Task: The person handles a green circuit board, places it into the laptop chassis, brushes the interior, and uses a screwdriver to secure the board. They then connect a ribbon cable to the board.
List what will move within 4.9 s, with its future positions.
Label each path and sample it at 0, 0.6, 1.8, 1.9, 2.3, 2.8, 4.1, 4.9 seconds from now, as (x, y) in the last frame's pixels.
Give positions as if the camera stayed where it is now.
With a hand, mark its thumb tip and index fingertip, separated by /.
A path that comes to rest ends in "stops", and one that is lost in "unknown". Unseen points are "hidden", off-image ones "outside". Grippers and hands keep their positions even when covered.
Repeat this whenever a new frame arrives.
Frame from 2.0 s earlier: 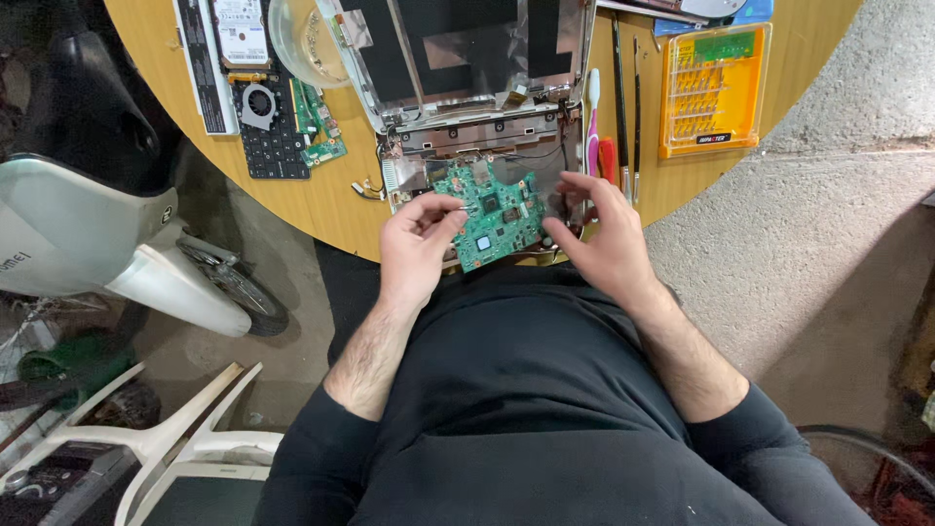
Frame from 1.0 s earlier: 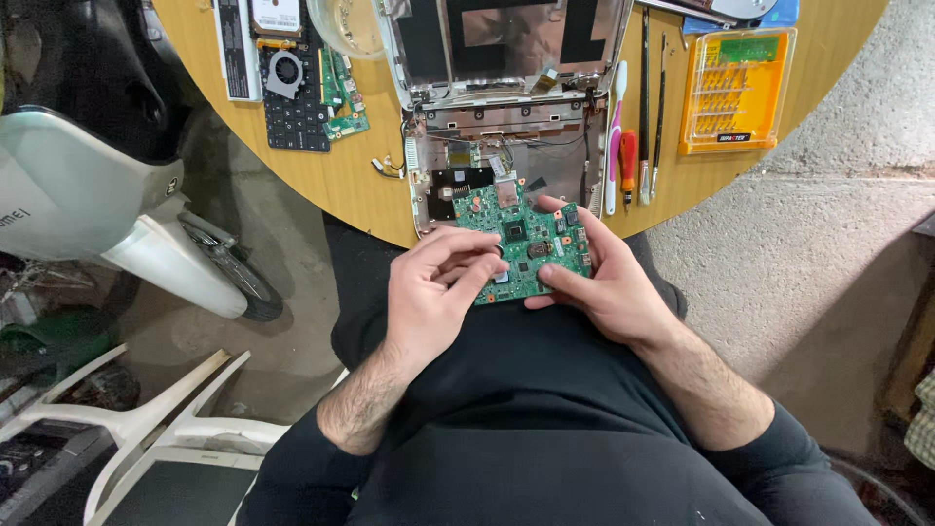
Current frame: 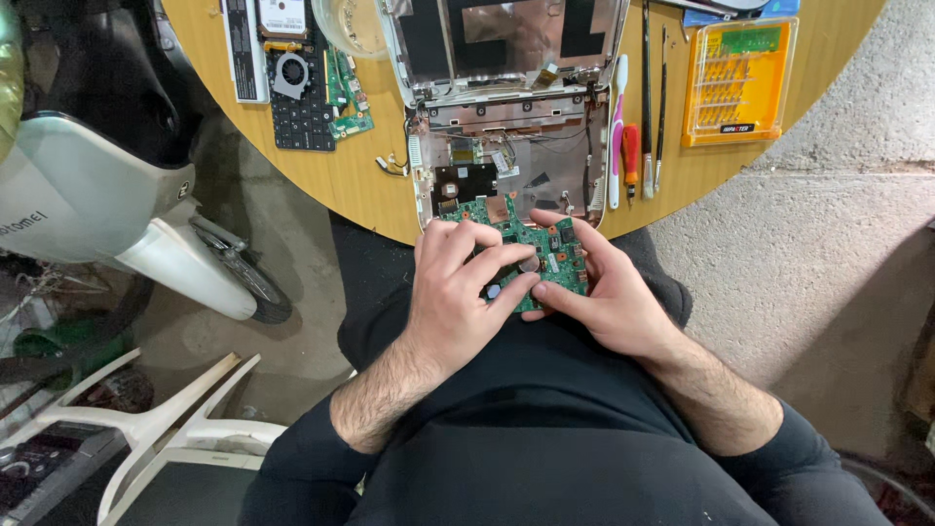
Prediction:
green motherboard: (514, 251) (513, 252) (513, 256) (513, 256) (518, 291) (517, 284) (503, 283) (499, 285)
coin cell battery: (529, 263) (529, 267) (531, 274) (528, 274) (501, 293) (539, 305) (534, 299) (529, 299)
left hand: (537, 266)/(529, 251) (536, 272)/(528, 253) (530, 273)/(523, 284) (525, 275)/(516, 279) (500, 302)/(469, 307) (539, 311)/(531, 315) (519, 300)/(455, 235) (519, 310)/(475, 257)
right hand: (533, 290)/(530, 215) (534, 294)/(532, 219) (535, 300)/(531, 225) (537, 300)/(533, 224) (543, 333)/(538, 243) (540, 331)/(537, 248) (533, 306)/(531, 259) (536, 301)/(534, 245)

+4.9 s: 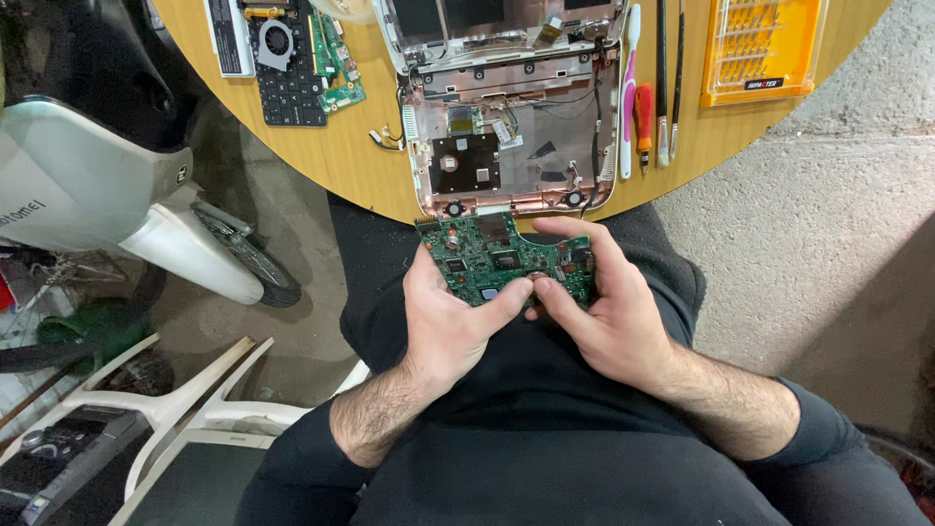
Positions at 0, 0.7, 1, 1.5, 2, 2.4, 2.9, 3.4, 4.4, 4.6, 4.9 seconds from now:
green motherboard: (504, 263) (504, 265) (503, 267) (505, 263) (512, 253) (515, 256) (504, 245) (505, 220) (487, 197) (479, 181) (473, 172)
coin cell battery: (536, 278) (535, 279) (534, 278) (535, 278) (539, 263) (542, 263) (529, 254) (525, 232) (507, 207) (496, 187) (488, 179)
left hand: (526, 289)/(478, 234) (526, 291)/(478, 230) (525, 280)/(476, 229) (528, 290)/(460, 213) (500, 275)/(473, 206) (506, 285)/(476, 211) (479, 255)/(462, 199) (472, 244)/(460, 207) (454, 218)/(445, 209) (445, 201)/(437, 189) (437, 189)/(428, 175)
right hand: (543, 279)/(541, 218) (547, 277)/(543, 226) (549, 278)/(546, 227) (542, 284)/(536, 220) (553, 269)/(529, 198) (538, 263)/(527, 198) (568, 256)/(555, 201) (556, 240)/(555, 217) (535, 213)/(543, 187) (524, 196)/(529, 158) (521, 183)/(520, 151)

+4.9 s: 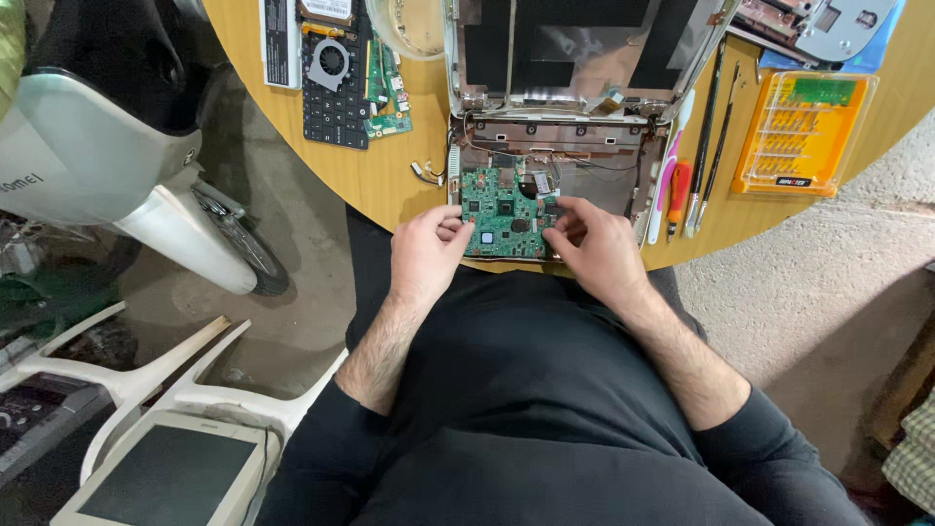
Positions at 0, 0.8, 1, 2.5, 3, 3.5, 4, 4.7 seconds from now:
green motherboard: (507, 216) (508, 218) (504, 244) (505, 260) (500, 264) (521, 237) (513, 238) (475, 227)
left hand: (469, 227)/(461, 212) (466, 236)/(458, 214) (466, 266)/(453, 237) (439, 256)/(450, 234) (472, 241)/(472, 214) (444, 246)/(482, 238) (484, 268)/(473, 233) (443, 247)/(439, 220)
right hand: (552, 235)/(556, 203) (552, 242)/(559, 205) (553, 262)/(561, 234) (552, 302)/(541, 305) (555, 252)/(553, 196) (568, 236)/(562, 221) (538, 270)/(543, 223) (539, 233)/(538, 211)

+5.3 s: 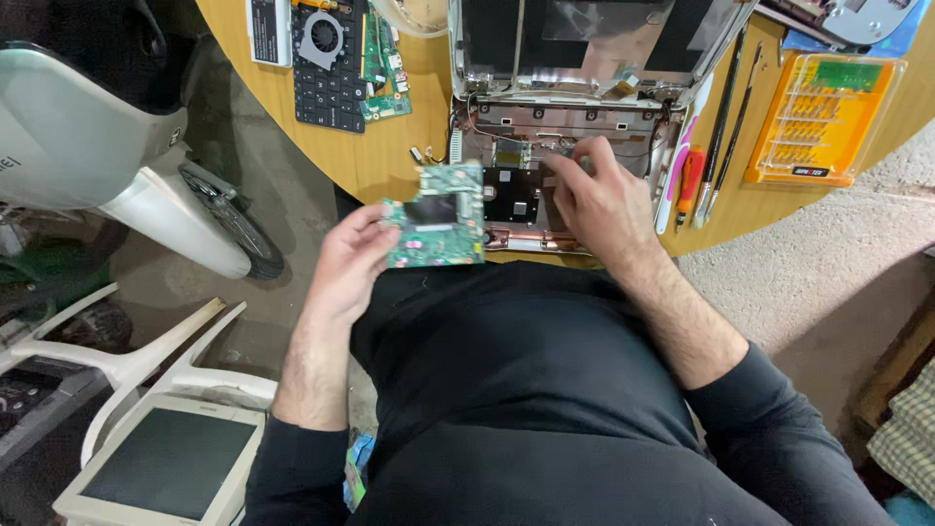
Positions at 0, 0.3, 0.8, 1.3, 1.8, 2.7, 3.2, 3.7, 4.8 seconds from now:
green motherboard: (435, 219) (396, 214) (522, 225) (456, 193) (365, 197) (408, 175) (409, 170) (397, 167) (397, 167)
thick black-handled paintbrush: (722, 126) (722, 126) (722, 126) (722, 126) (722, 126) (722, 126) (725, 111) (699, 123) (838, 179)
black cable with gold connector: (425, 156) (425, 156) (425, 156) (425, 156) (425, 156) (425, 156) (425, 156) (489, 175) (501, 172)
small wireless card with white label: (580, 158) (593, 160) (581, 167) (569, 173) (559, 178) stops
left hand: (395, 235)/(393, 211) (357, 234)/(358, 210) (477, 246)/(474, 211) (438, 250)/(415, 178) (354, 246)/(311, 188) (393, 231)/(390, 165) (406, 217)/(392, 174) (488, 197)/(486, 179) (485, 179)/(495, 176)
right hand: (564, 174)/(551, 163) (580, 183)/(563, 166) (572, 244)/(565, 219) (483, 205)/(475, 183) (425, 159)/(418, 155) (447, 189)/(433, 181) (717, 130)/(728, 132) (744, 152)/(749, 144) (862, 140)/(854, 158)

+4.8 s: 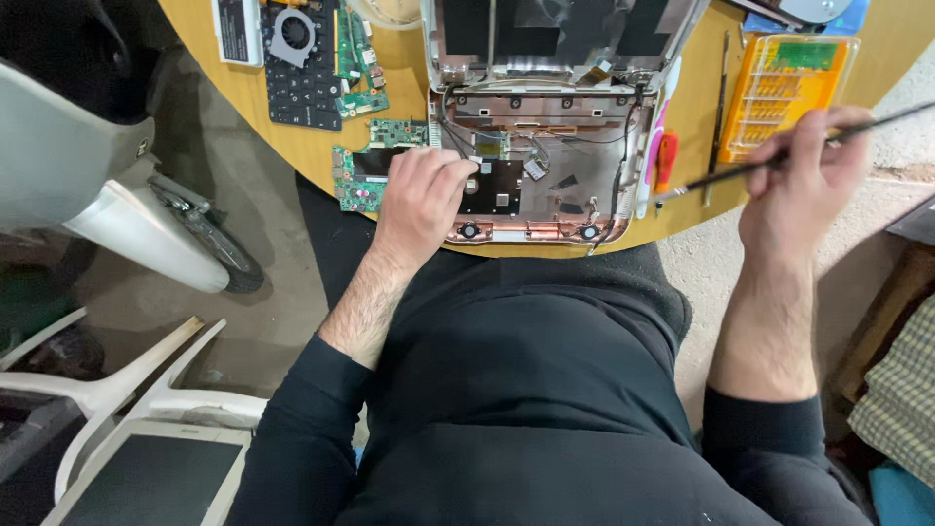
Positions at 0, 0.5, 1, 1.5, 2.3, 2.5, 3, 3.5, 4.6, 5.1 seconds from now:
thick black-handled paintbrush: (796, 152) (586, 204) (562, 189) (568, 207) (554, 197) (563, 202) (563, 199) (557, 200) (570, 199) (544, 193)
black cable with gold connector: (476, 164) (440, 167) stops
left hand: (461, 170)/(470, 166) (420, 176)/(441, 187) (448, 177)/(422, 188) (432, 166)/(423, 147) (425, 168)/(430, 151) stops
right hand: (815, 113)/(809, 130) (544, 187)/(563, 182) (524, 171)/(528, 176) (521, 176)/(521, 181) (516, 173)/(517, 177) (517, 172)/(517, 173) (527, 177)/(529, 183) (530, 178)/(533, 183) (538, 177)/(539, 182) (514, 170)/(516, 178)

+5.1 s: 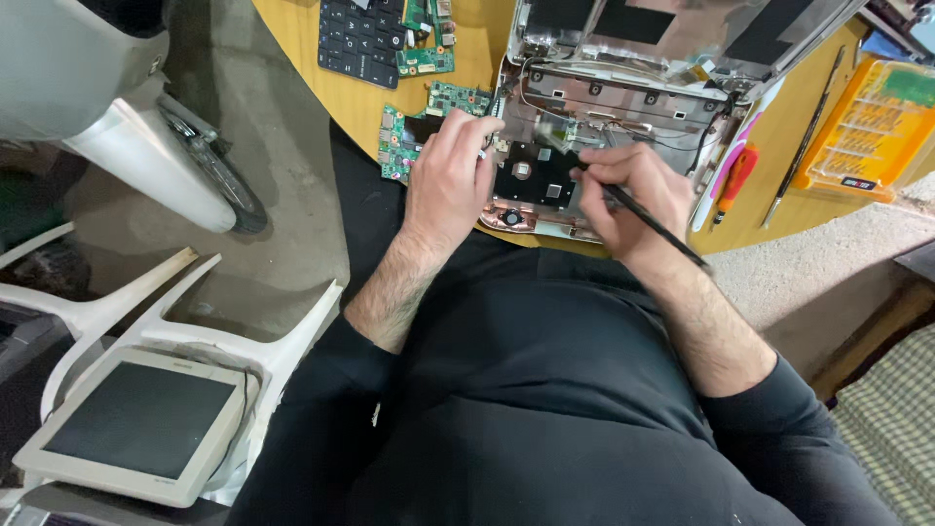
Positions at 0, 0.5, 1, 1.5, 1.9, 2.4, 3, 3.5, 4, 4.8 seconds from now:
thick black-handled paintbrush: (625, 200) (625, 197) (663, 201) (648, 243) (666, 248) (647, 254) (628, 245) (580, 232) (581, 242) (600, 223)
right hand: (593, 167)/(596, 178) (603, 162)/(605, 177) (627, 173)/(634, 183) (610, 221)/(620, 225) (622, 218)/(630, 228) (610, 223)/(618, 230) (583, 220)/(591, 229) (549, 221)/(556, 223) (545, 214)/(552, 219) (563, 203)/(567, 208)

